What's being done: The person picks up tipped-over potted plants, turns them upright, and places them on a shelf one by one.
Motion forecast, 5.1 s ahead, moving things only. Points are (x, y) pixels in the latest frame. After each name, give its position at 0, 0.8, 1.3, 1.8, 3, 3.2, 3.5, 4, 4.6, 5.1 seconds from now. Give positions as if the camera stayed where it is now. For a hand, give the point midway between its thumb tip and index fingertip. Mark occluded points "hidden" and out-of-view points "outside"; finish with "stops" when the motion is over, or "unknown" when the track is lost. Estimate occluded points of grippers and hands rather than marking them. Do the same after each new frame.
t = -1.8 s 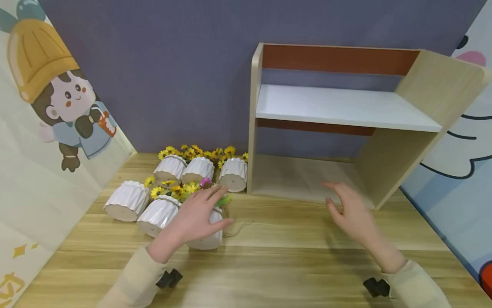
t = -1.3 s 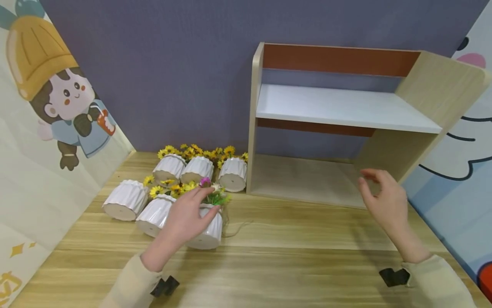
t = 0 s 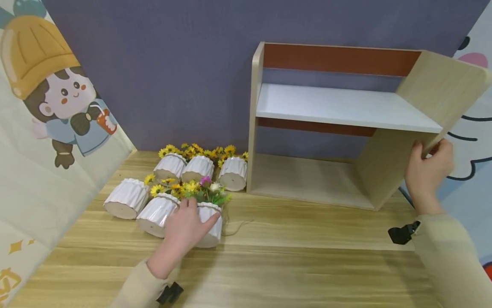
white pot with multicolored flowers: (208, 219) (212, 218) (214, 213) (219, 212) (219, 213) (221, 214) (222, 213) (222, 213) (220, 201) (220, 200)
left hand: (206, 209) (212, 211) (212, 208) (215, 210) (211, 210) (210, 209) (210, 208) (217, 216) (219, 201) (218, 198)

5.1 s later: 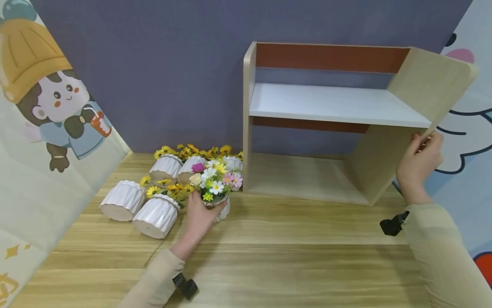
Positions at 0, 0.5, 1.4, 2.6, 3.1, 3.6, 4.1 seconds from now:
white pot with multicolored flowers: (216, 199) (216, 200) (241, 202) (291, 160) (298, 120) (307, 94) (310, 87)
left hand: (215, 197) (215, 198) (241, 201) (291, 158) (298, 109) (309, 82) (313, 75)

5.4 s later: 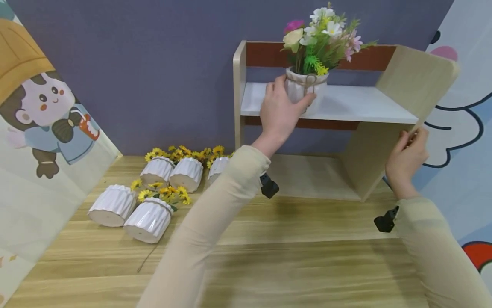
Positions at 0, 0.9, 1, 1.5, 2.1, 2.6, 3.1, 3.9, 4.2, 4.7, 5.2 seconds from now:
white pot with multicolored flowers: (307, 83) (353, 80) (354, 79) (355, 79) (350, 79) stops
left hand: (304, 83) (349, 82) (349, 82) (349, 77) (323, 103) (291, 130) (264, 159) (220, 184) (202, 190) (177, 198) (160, 203)

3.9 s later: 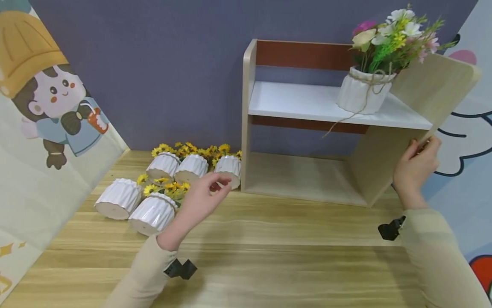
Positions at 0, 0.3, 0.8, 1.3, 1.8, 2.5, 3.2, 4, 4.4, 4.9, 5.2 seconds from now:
white pot with yellow flowers: (155, 210) (155, 210) (155, 210) (159, 207) (160, 207) (163, 204) (172, 199) (174, 199) (174, 199) (176, 198) (178, 196)
left hand: (232, 184) (213, 190) (187, 196) (169, 201) (169, 206) (164, 202) (169, 201) (171, 197) (171, 194) (174, 194) (176, 190)

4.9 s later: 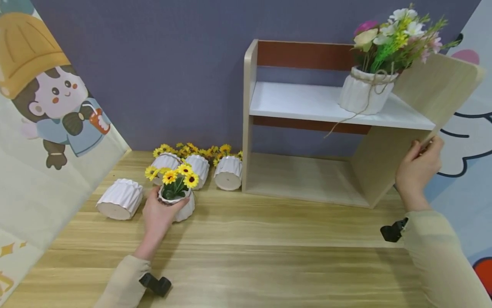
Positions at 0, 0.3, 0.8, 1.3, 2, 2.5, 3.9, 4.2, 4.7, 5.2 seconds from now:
white pot with yellow flowers: (177, 198) (179, 196) (194, 193) (215, 184) (256, 172) (271, 158) (303, 94) (305, 92) (309, 86) (310, 86)
left hand: (175, 194) (177, 191) (192, 186) (214, 176) (256, 165) (272, 147) (304, 82) (306, 79) (309, 72) (305, 77)

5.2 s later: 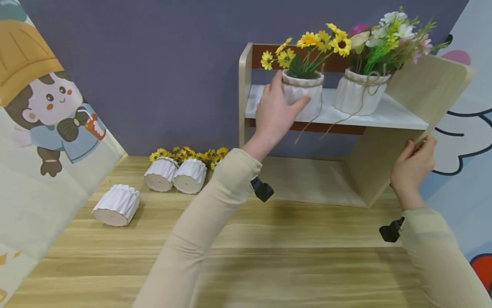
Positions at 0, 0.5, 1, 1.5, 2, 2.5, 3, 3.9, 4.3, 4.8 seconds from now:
white pot with yellow flowers: (304, 88) (320, 86) (330, 83) (330, 83) stops
left hand: (299, 80) (318, 79) (330, 77) (330, 77) (321, 83) (312, 93) (289, 103) (250, 134) (234, 145) (215, 156)

